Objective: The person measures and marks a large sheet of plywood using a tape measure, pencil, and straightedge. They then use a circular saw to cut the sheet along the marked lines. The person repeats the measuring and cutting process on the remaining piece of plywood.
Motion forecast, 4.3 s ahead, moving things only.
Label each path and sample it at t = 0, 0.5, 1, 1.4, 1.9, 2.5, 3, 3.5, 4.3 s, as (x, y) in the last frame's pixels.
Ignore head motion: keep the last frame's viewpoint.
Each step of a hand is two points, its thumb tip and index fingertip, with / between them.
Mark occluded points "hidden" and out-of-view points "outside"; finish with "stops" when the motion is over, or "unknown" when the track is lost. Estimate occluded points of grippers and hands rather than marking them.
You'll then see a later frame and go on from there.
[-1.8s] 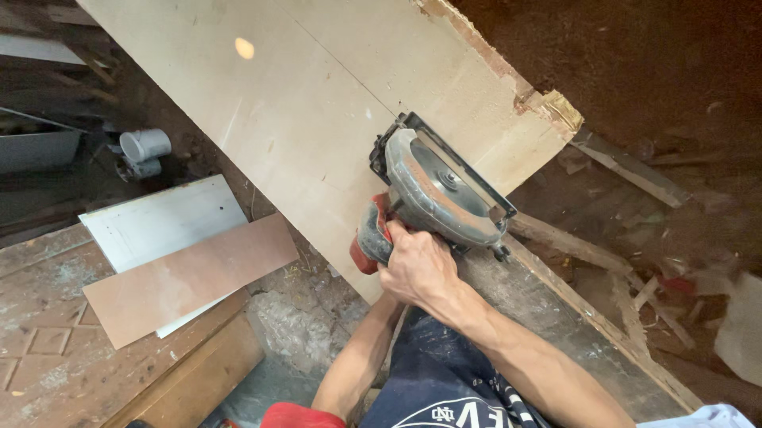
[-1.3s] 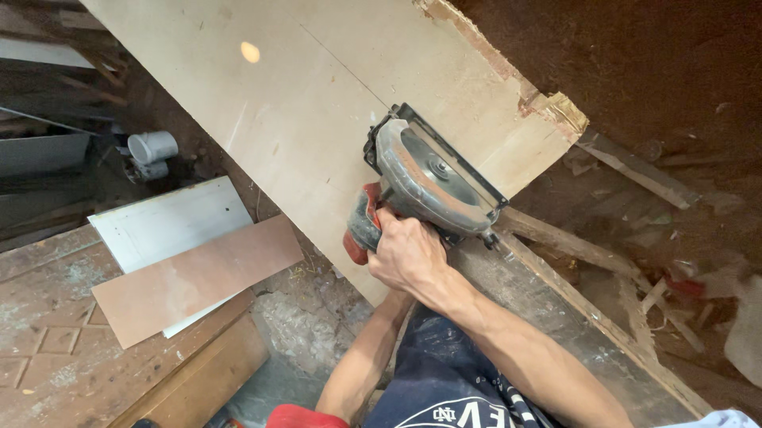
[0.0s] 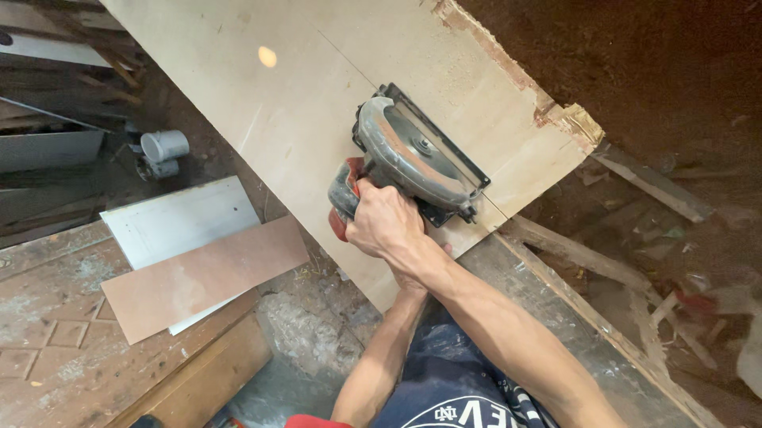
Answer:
red and grey circular saw: (402, 166) (396, 156) (383, 145) (376, 137) (367, 125) (352, 110) (341, 101) (329, 90) (309, 73)
left hand: (453, 251)/(412, 220) (426, 217)/(386, 191) (422, 210)/(383, 182) (420, 204)/(382, 175) (410, 193)/(372, 164) (399, 186)/(360, 159) (400, 185)/(364, 156) (403, 189)/(370, 161) (402, 190)/(369, 161)
right hand: (353, 217)/(359, 194) (344, 204)/(351, 186) (335, 193)/(338, 174) (323, 182)/(331, 163) (315, 172)/(323, 155) (299, 157)/(310, 142) (285, 150)/(300, 137) (273, 138)/(291, 124) (255, 121)/(269, 104)

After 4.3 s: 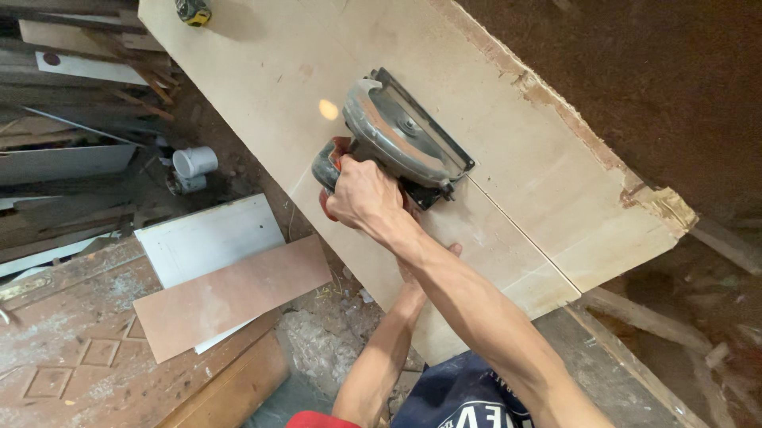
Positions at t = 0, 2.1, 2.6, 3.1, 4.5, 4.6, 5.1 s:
red and grey circular saw: (388, 145) hidden hidden (371, 162) (318, 177) (317, 180) (325, 145)
left hand: (458, 245)/(424, 214) (440, 272)/(428, 251) (525, 362)/(516, 349) (517, 311)/(505, 295) (303, 234)/(300, 222) (307, 217)/(303, 203) (342, 121)/(313, 87)

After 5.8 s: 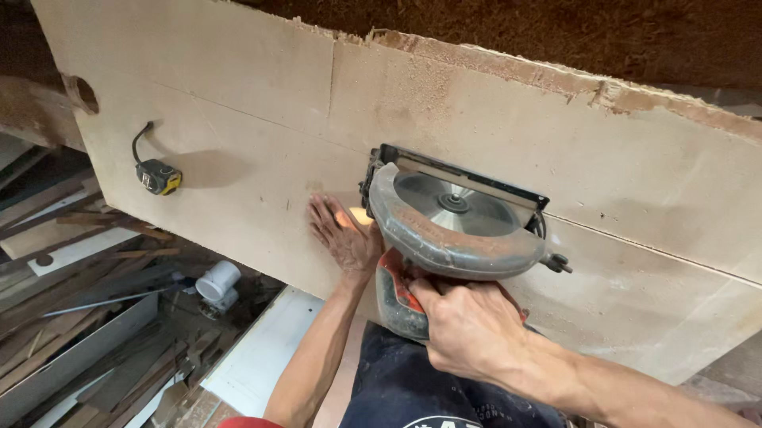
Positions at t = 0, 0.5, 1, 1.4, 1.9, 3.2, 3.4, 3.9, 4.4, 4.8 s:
red and grey circular saw: (450, 235) (438, 230) (426, 225) (414, 218) (395, 213) (349, 195) (341, 191) (324, 185) (307, 180) (297, 176)
left hand: (376, 219)/(327, 195) (369, 216)/(327, 196) (381, 220)/(333, 198) (365, 218)/(298, 197) (347, 211)/(285, 194) (337, 214)/(284, 193) (335, 214)/(285, 194) (331, 213)/(290, 191) (331, 211)/(299, 192) (316, 198)/(284, 193)
right hand: (444, 325)/(414, 278) (431, 317)/(403, 277) (419, 312)/(387, 269) (401, 303)/(376, 264) (381, 295)/(359, 260) (321, 279)/(313, 243) (317, 276)/(306, 241) (309, 264)/(292, 236) (287, 256)/(275, 230) (277, 252)/(264, 226)

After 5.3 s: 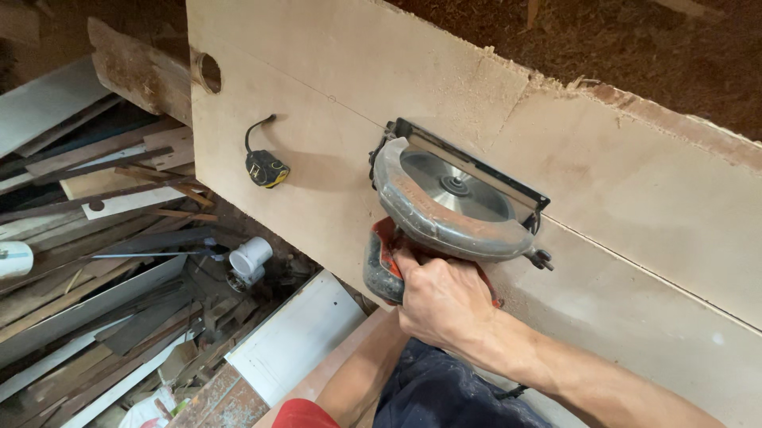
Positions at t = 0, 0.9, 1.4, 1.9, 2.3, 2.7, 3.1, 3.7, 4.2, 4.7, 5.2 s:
red and grey circular saw: (446, 213) (418, 196) (398, 183) (383, 172) (367, 165) (350, 154) (336, 146) (316, 144) (282, 158) (280, 158) (326, 138)
black and yellow tape measure: (267, 169) (267, 169) (267, 169) (267, 169) (267, 169) (267, 169) (267, 169) (267, 169) (270, 166) (235, 173) (235, 173)
left hand: (442, 233)/(409, 235) (438, 234)/(408, 214) (456, 242)/(426, 218) (463, 256)/(431, 229) (466, 267)/(434, 235) (454, 248)/(409, 207) (466, 259)/(404, 226) (467, 258)/(410, 222) (288, 174)/(236, 173) (309, 167)/(268, 149) (326, 173)/(284, 146)
right hand: (418, 293)/(405, 260) (381, 272)/(373, 236) (357, 259)/(352, 224) (337, 254)/(338, 217) (330, 245)/(325, 213) (311, 232)/(308, 201) (304, 224)/(298, 195) (262, 210)/(280, 186) (276, 206)/(283, 179) (277, 207)/(288, 182) (288, 209)/(287, 183)

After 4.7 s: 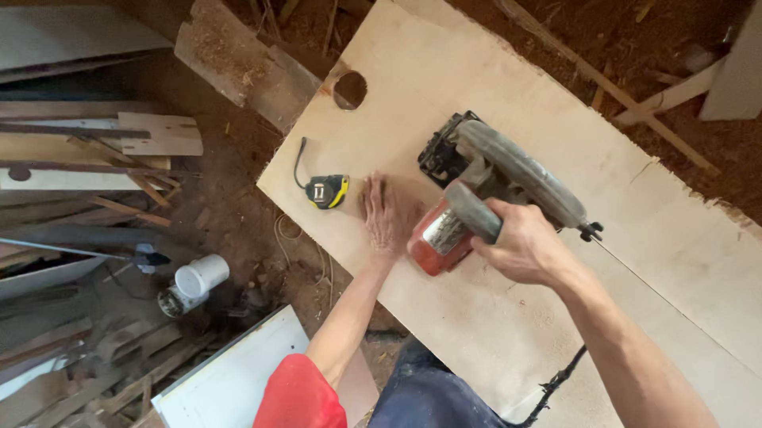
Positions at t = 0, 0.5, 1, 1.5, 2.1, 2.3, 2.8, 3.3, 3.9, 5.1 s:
red and grey circular saw: (488, 196) (507, 187) (500, 180) (485, 168) (473, 154) (467, 150) (455, 139) (443, 132) (428, 117) (399, 90)
left hand: (417, 203)/(383, 176) (427, 213)/(398, 178) (417, 192)/(386, 164) (422, 195)/(392, 164) (418, 193)/(392, 164) (421, 195)/(396, 165) (432, 186)/(407, 159) (442, 154)/(408, 144) (429, 159)/(399, 146) (425, 229)/(413, 216)
right hand: (476, 242)/(477, 219) (475, 246)/(461, 219) (471, 240)/(456, 209) (451, 229)/(438, 192) (442, 216)/(428, 181) (436, 211)/(422, 177) (418, 198)/(413, 172) (414, 194)/(403, 162) (389, 169)/(384, 145) (344, 137)/(354, 125)

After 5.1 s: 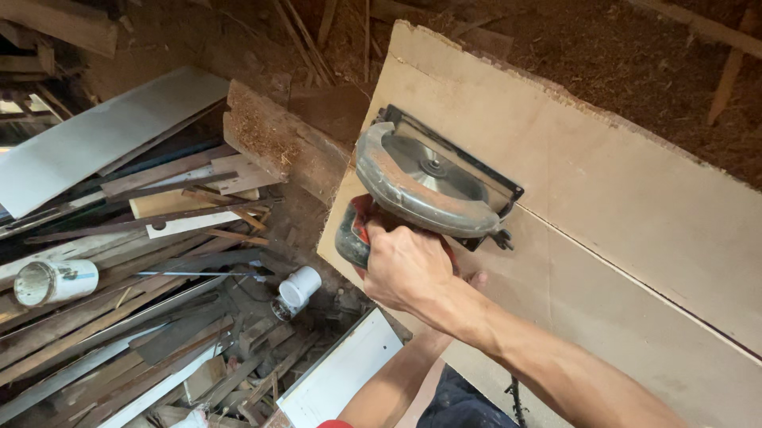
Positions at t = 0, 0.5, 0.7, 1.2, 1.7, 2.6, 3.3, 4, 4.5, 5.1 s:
red and grey circular saw: (421, 191) (401, 180) (394, 176) (373, 162) (347, 158) outside outside outside outside outside
left hand: (489, 292)/(474, 272) (484, 291)/(469, 267) (487, 290)/(467, 261) (481, 289)/(463, 264) (469, 280)/(449, 258) (537, 295)/(505, 246) outside outside outside outside/(659, 415)
right hand: (364, 267)/(377, 240) (347, 255)/(359, 232) (343, 249)/(353, 229) (322, 233)/(335, 212) (315, 224)/(301, 191) outside outside outside outside (631, 405)/(634, 406)

